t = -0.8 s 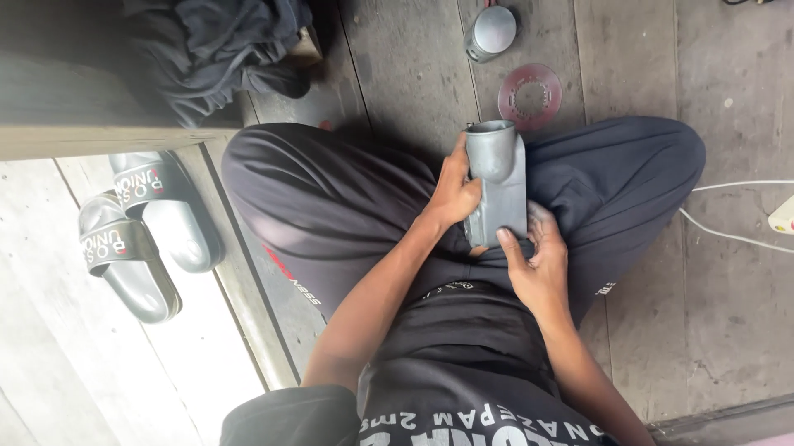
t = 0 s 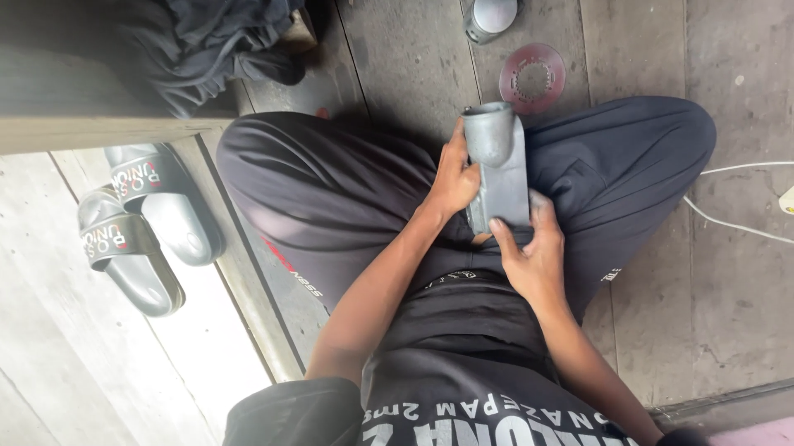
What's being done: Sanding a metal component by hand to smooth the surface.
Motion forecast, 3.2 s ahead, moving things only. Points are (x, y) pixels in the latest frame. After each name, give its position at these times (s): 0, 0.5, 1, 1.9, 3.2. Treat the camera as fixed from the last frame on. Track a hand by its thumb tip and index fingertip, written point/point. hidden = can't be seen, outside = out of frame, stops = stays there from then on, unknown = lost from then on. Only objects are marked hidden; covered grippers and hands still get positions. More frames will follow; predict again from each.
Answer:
gray metal housing with tube outlet: (498, 170) (499, 167) (491, 169) (458, 191) (470, 214)
small piece of gray sandpaper: (535, 201) (533, 184) (524, 220) (547, 213) (558, 215)
left hand: (480, 158)/(487, 119) (481, 158)/(486, 120) (476, 146)/(481, 113) (458, 178)/(472, 152) (449, 175)/(455, 148)
right hand: (485, 219)/(511, 190) (483, 207)/(514, 180) (483, 227)/(508, 211) (536, 210)/(533, 192) (547, 223)/(541, 217)

